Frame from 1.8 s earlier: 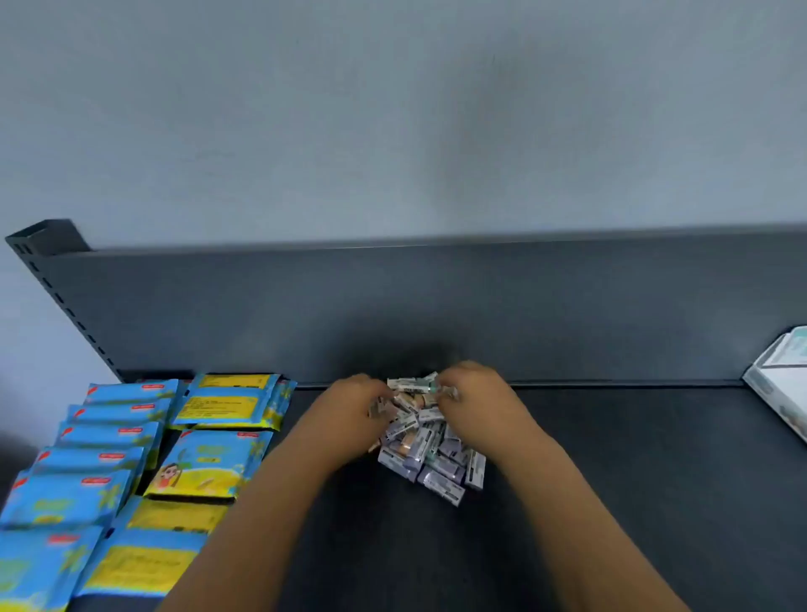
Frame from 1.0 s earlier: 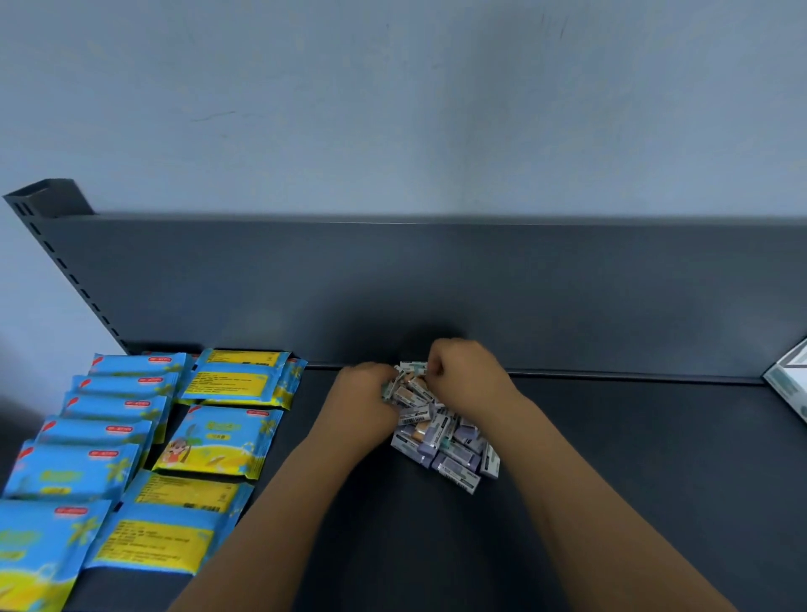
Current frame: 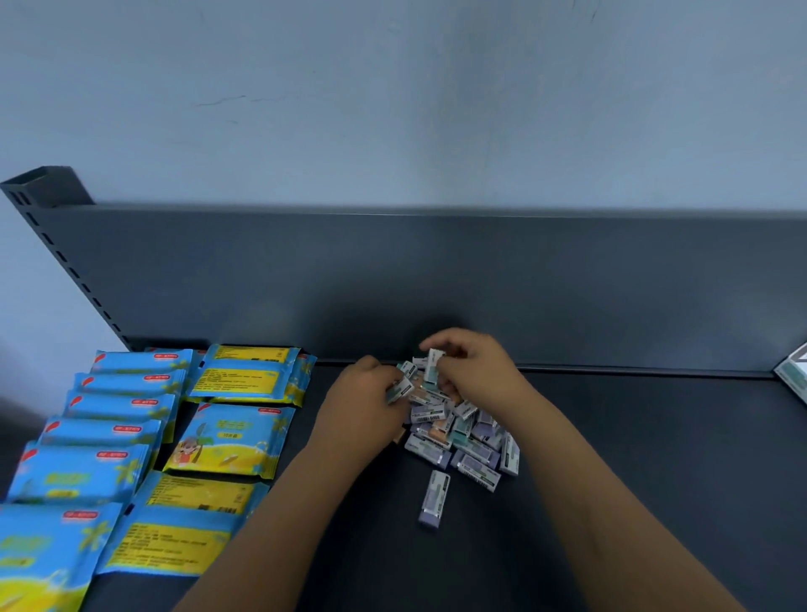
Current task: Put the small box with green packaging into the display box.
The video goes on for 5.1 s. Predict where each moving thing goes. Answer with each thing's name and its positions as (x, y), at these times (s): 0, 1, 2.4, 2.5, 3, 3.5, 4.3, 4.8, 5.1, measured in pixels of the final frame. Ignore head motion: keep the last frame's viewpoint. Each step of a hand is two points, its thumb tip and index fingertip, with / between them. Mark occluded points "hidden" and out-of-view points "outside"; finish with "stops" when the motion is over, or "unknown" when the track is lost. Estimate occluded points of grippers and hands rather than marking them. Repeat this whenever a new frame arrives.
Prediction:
small green and white box: (398, 390) (433, 396) (774, 388) (794, 388) (775, 381) (771, 379) (765, 376) (757, 379) (782, 377)
small green and white box: (432, 366) (466, 365) outside outside (798, 371) (792, 378) (785, 378) (789, 380) outside
left hand: (404, 396)/(403, 383) (438, 409)/(446, 393) outside outside outside outside outside outside/(806, 397) outside
right hand: (445, 364)/(423, 348) (471, 378)/(482, 379) outside outside outside outside outside outside outside

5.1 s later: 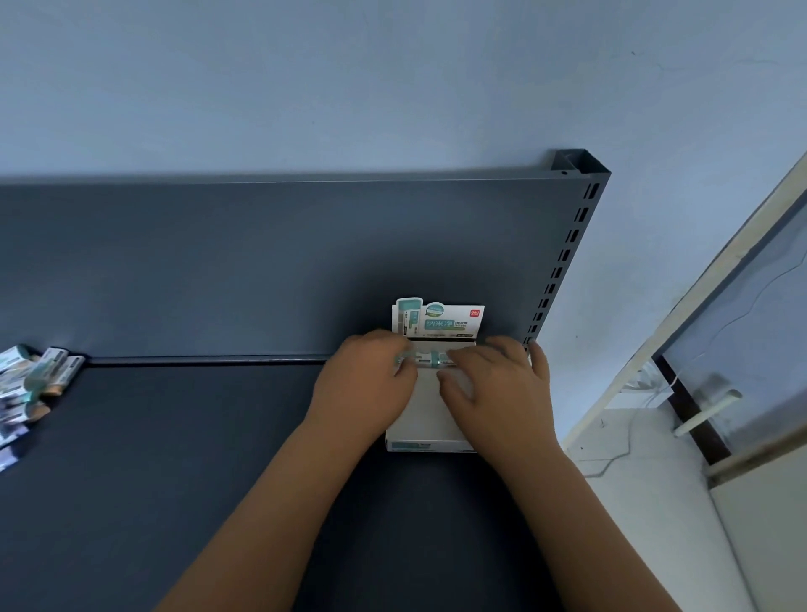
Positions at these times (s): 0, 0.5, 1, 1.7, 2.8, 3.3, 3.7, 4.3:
left hand: (406, 362)/(411, 355) (293, 392)/(272, 342) (44, 431)/(66, 394) outside outside outside outside outside
right hand: (452, 373)/(454, 368) (311, 374)/(347, 334) (63, 419)/(123, 374) outside outside outside outside outside

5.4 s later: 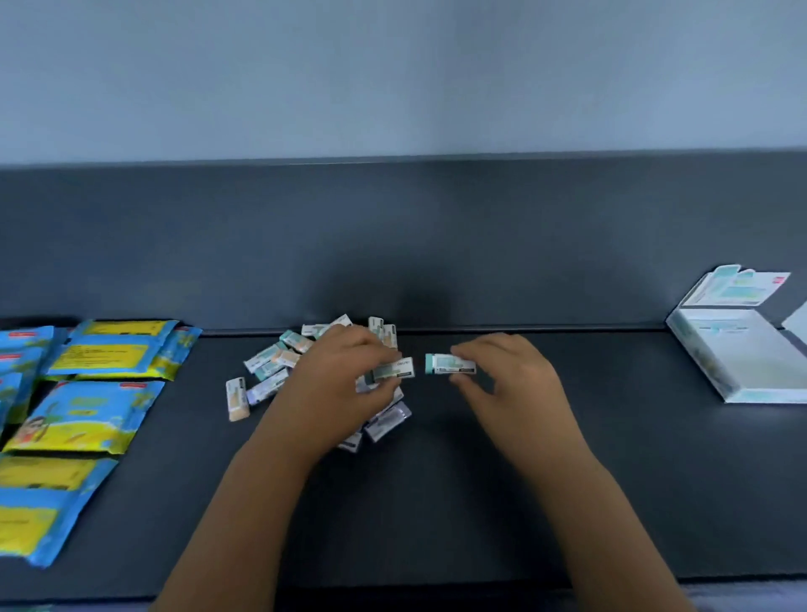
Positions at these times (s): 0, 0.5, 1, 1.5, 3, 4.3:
small green and white box: (392, 370) (513, 387) (627, 365) (767, 330) (720, 332) (769, 327)
small green and white box: (449, 365) (560, 380) (678, 358) (799, 335) (734, 334) hidden
left hand: (392, 380)/(398, 356) (513, 397)/(518, 373) (624, 377)/(632, 354) (762, 337)/(746, 324) (684, 357)/(698, 353) (735, 347)/(664, 323)
right hand: (460, 380)/(457, 353) (571, 396)/(567, 369) (694, 373)/(692, 345) outside/(805, 324) (759, 341)/(748, 342) (774, 342)/(753, 313)

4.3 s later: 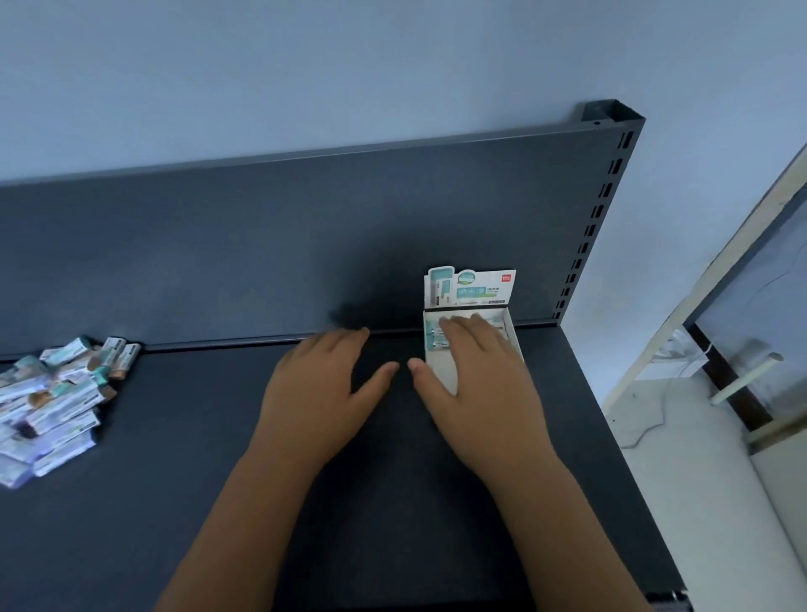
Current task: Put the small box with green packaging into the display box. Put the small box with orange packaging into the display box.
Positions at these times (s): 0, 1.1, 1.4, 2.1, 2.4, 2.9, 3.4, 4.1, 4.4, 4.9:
small green and white box: hidden outside outside outside outside outside outside outside outside (47, 424)
small green and white box: hidden hidden hidden outside outside outside outside outside outside (157, 412)
left hand: (391, 364)/(364, 335) outside outside outside outside outside outside outside outside (61, 433)/(63, 404)
right hand: (419, 359)/(443, 322) outside outside outside (7, 360)/(17, 375) (22, 370)/(15, 372) (22, 372)/(14, 367) outside outside (170, 428)/(154, 404)

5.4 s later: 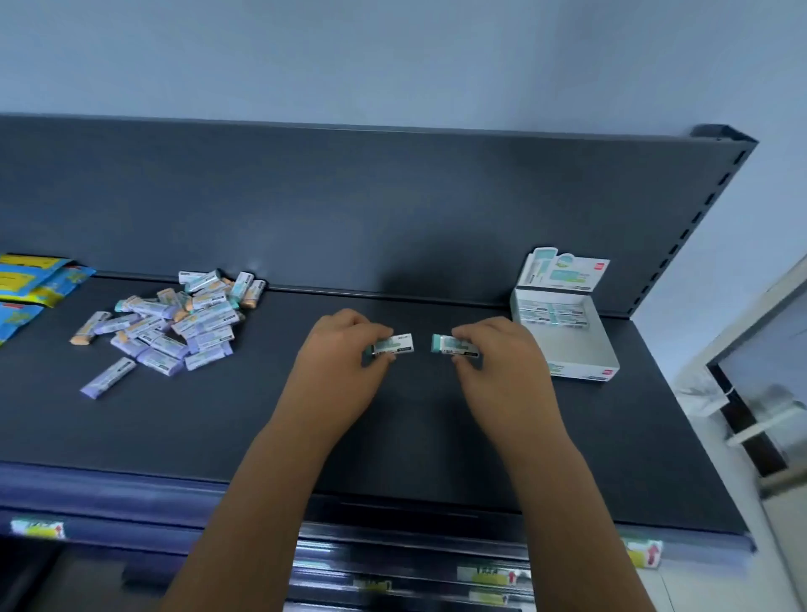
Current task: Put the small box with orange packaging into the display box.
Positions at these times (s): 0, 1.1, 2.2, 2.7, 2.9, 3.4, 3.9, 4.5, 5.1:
small green and white box: (392, 344) (547, 302) (546, 314) (546, 314) (545, 315) (541, 316) stops
small green and white box: (454, 346) (596, 309) (561, 318) (560, 318) (560, 319) (562, 317) stops
left hand: (385, 355)/(389, 329) (537, 309)/(536, 293) (512, 313)/(526, 309) (511, 313)/(522, 312) (509, 315)/(522, 313) (510, 316)/(523, 313) (542, 312)/(523, 293) (435, 343)/(412, 311) (372, 339)/(354, 313)
right hand: (463, 360)/(454, 336) (605, 321)/(599, 303) (587, 324)/(578, 312) (586, 308)/(575, 299) (588, 312)/(577, 303) (562, 321)/(570, 314) (563, 315)/(573, 294) (465, 350)/(487, 313) (387, 331)/(410, 299)

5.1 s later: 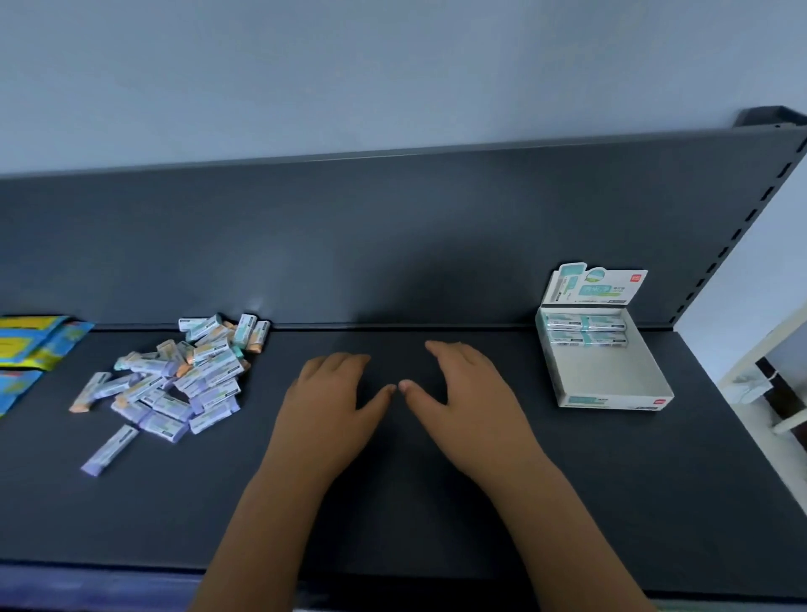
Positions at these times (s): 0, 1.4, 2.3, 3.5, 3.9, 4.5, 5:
small green and white box: (203, 328) (203, 328) (212, 323) (223, 327) (160, 327) (161, 371) (310, 381)
small green and white box: (211, 350) (155, 359) (159, 369) (189, 364) (185, 364) (163, 384) (345, 390)
left hand: (389, 387)/(367, 354) (105, 366)/(107, 325) (193, 336)/(197, 329) (203, 335)/(209, 320) (144, 338)/(150, 323) (138, 383)/(149, 360) (299, 394)/(313, 372)
right hand: (405, 380)/(428, 337) (184, 379)/(191, 332) (206, 388)/(192, 342) (223, 374)/(224, 362) (223, 375)/(220, 361) (210, 397)/(201, 370) (369, 399)/(359, 379)

